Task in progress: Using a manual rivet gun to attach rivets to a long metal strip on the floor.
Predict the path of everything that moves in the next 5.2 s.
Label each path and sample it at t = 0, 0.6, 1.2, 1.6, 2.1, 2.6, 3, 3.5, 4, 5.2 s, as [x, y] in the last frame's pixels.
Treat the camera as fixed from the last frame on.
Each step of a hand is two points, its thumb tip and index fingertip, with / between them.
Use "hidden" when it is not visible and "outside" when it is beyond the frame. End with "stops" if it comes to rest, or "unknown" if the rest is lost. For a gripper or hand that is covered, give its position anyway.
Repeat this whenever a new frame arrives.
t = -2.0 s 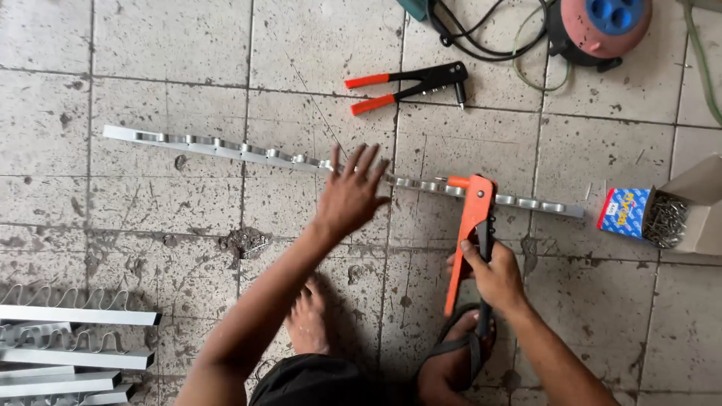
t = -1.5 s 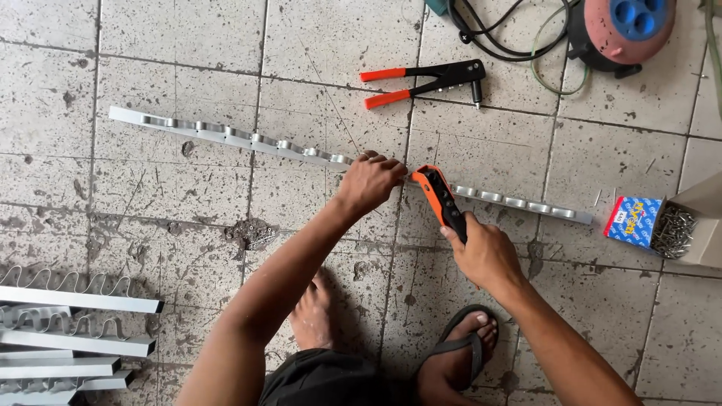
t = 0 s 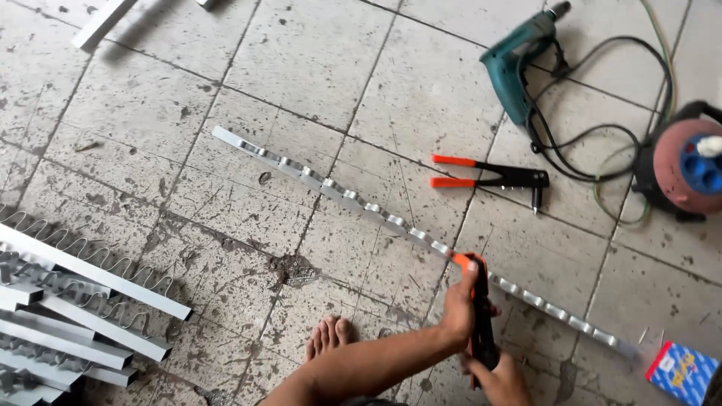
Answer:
orange rivet gun with black lever: [481, 310] [484, 319] [484, 329] [476, 318] [481, 321] [488, 328] [475, 319] [477, 314] [479, 319] [510, 311]
left hand: [468, 264]/[488, 291] [463, 272]/[491, 295] [459, 277]/[489, 295] [462, 282]/[490, 304] [469, 283]/[490, 291] [465, 282]/[491, 286] [462, 280]/[488, 293] [462, 276]/[481, 303] [466, 279]/[484, 283] [441, 265]/[447, 234]
right hand: [467, 360]/[465, 363] [479, 374]/[483, 365] [523, 370]/[503, 358] [462, 359]/[466, 368] [456, 365]/[463, 372] [527, 375]/[515, 367] [465, 374]/[464, 366] [466, 354]/[471, 364] [465, 361]/[465, 369] [494, 351]/[492, 363]

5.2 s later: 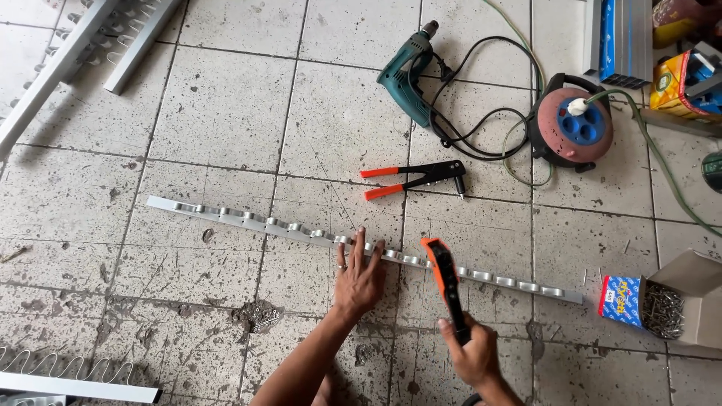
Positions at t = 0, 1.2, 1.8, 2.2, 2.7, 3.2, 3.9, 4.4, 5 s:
orange rivet gun with black lever: [449, 286] [468, 301] [457, 330] [449, 323] [430, 325] [422, 320] [421, 307] stops
long metal strip with wavy hooks: [363, 247] [380, 261] stops
left hand: [384, 265]/[380, 236] [472, 323]/[475, 311] [467, 340]/[462, 315] [460, 332]/[446, 313] [447, 330]/[441, 309] [437, 325]/[427, 309] [429, 319]/[423, 292] [431, 319]/[428, 285] [423, 322]/[417, 287]
right hand: [445, 326]/[449, 339] [577, 292]/[586, 272] [655, 305]/[661, 298] [703, 319]/[703, 316] [519, 318]/[524, 316] [506, 309]/[511, 305] [443, 351]/[435, 352] [398, 397]/[378, 374] [401, 402]/[415, 399]

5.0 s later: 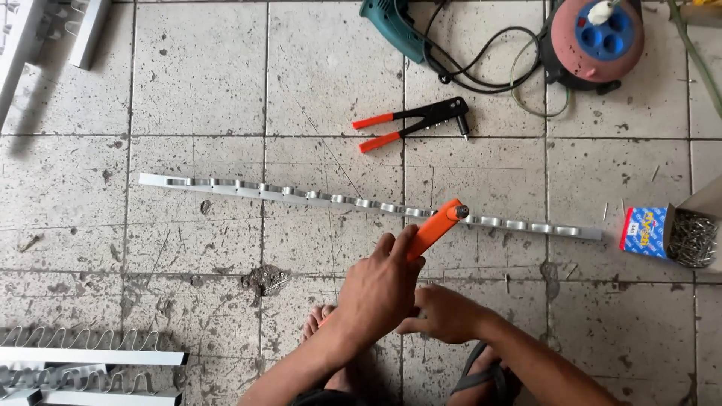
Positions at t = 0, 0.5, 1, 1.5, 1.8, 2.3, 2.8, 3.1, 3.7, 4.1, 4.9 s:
orange rivet gun with black lever: [415, 246] [414, 251] [415, 256] [415, 260] [418, 258] [454, 263] [467, 263] [476, 241] [443, 230] [435, 227] [429, 224]
small silver rivet: hidden [480, 215] [472, 224] [474, 229] [490, 228] [516, 226] [465, 204] [441, 187] [403, 195] hidden hidden
left hand: [416, 261]/[409, 225] [419, 263]/[413, 229] [418, 265]/[414, 234] [419, 267]/[416, 235] [418, 269]/[416, 242] [449, 282]/[445, 236] [459, 279]/[456, 256] [379, 217]/[377, 175] [398, 202]/[395, 191] [394, 200]/[393, 197] [392, 192]/[428, 199]
right hand: [405, 332]/[419, 329] [493, 207]/[502, 203] [482, 218]/[492, 212] [484, 222]/[491, 217] [465, 228]/[472, 222] [431, 266]/[426, 255] [445, 254]/[436, 252] [458, 251]/[454, 264] [442, 247]/[457, 259] [439, 244]/[452, 245] [437, 243]/[452, 241]

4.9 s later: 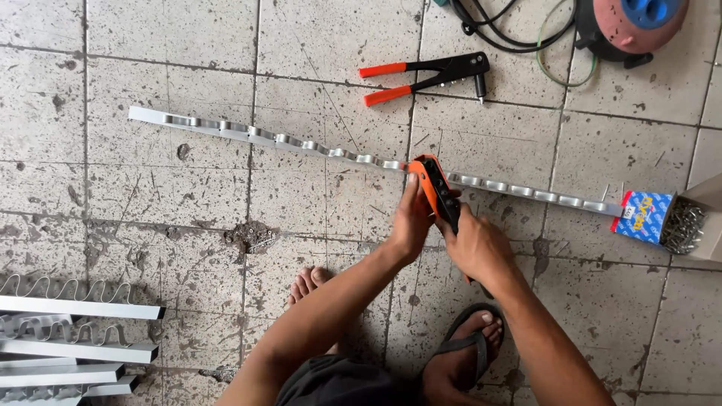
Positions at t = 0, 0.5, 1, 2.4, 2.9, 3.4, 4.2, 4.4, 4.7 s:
orange rivet gun with black lever: [442, 203] [441, 205] [439, 214] [440, 216] [447, 222] [443, 222] stops
left hand: [412, 167]/[443, 174] [422, 166]/[438, 187] [416, 172]/[435, 196] [417, 171]/[439, 196] [418, 170]/[444, 188] [413, 173]/[440, 197] [375, 165]/[378, 150] [367, 161]/[374, 157] [366, 161]/[374, 158]
right hand: [447, 224]/[460, 221] [439, 250]/[447, 263] [432, 267]/[442, 270] [428, 264]/[439, 270] [460, 266]/[451, 243] [451, 258]/[457, 275] [436, 259]/[442, 270] stops

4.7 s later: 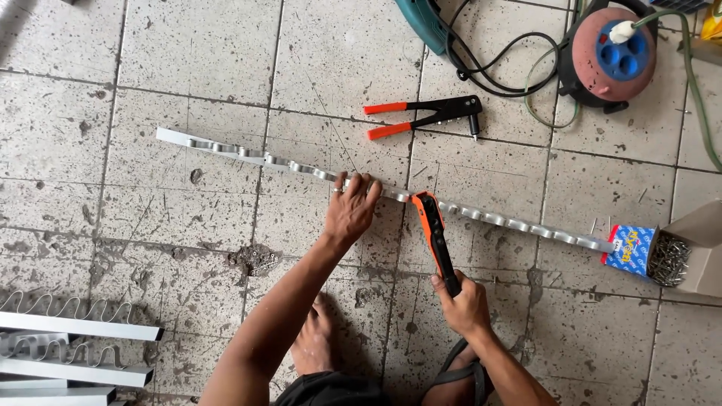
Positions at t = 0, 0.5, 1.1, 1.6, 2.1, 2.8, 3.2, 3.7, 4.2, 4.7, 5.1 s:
orange rivet gun with black lever: [437, 244] [540, 221] [570, 212] [501, 240] [521, 274] [493, 317] [507, 297] [499, 283] [493, 284] [498, 283] [497, 253]
small silver rivet: hidden hidden hidden hidden hidden hidden [603, 268] [589, 271] [566, 265] [583, 275] [466, 191]
left hand: [367, 189]/[374, 186] [375, 197]/[379, 180] [438, 227]/[443, 191] [469, 211]/[487, 247] [512, 297]/[494, 286] [501, 334]/[487, 309] [508, 309]/[513, 274] [502, 301]/[503, 261] [496, 297]/[497, 258] [499, 300]/[502, 270] [419, 214]/[418, 183]
right hand: [435, 278]/[442, 292] [524, 267]/[525, 268] [625, 264]/[621, 228] [536, 359]/[526, 371] [704, 239]/[700, 245] [683, 256]/[679, 252] [621, 270]/[626, 264] [593, 270]/[606, 270] [503, 290]/[521, 234] [469, 281]/[457, 252] [481, 274]/[475, 276]

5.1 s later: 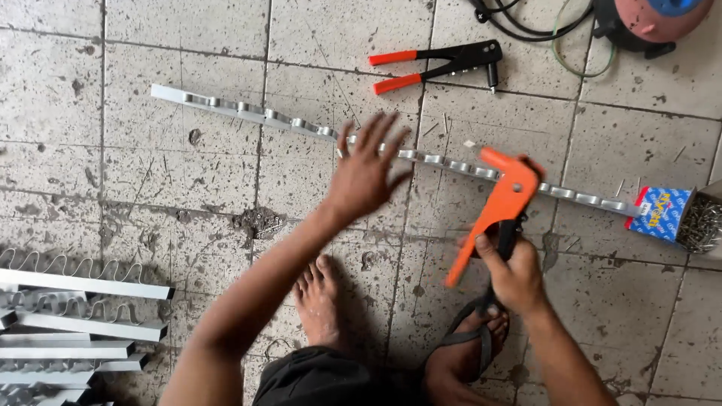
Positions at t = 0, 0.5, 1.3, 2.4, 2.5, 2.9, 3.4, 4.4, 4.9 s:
orange rivet gun with black lever: [500, 214] [451, 194] [432, 178] [424, 172] [425, 172] [431, 190] [425, 189] [408, 157] [440, 151]
small silver rivet: [469, 144] [402, 150] hidden hidden hidden hidden hidden hidden hidden
left hand: [415, 170]/[415, 135] [392, 154]/[392, 148] [390, 144]/[391, 144] [390, 160]/[383, 143] [396, 158]/[411, 159] [399, 150]/[426, 172] [397, 149]/[420, 172] [396, 149]/[418, 159] [350, 232]/[353, 202]
right hand: [481, 236]/[474, 238] [454, 219]/[465, 223] [439, 197]/[452, 186] [428, 192]/[447, 184] [428, 194]/[447, 183] [443, 236]/[446, 221] [437, 238]/[452, 237] unknown

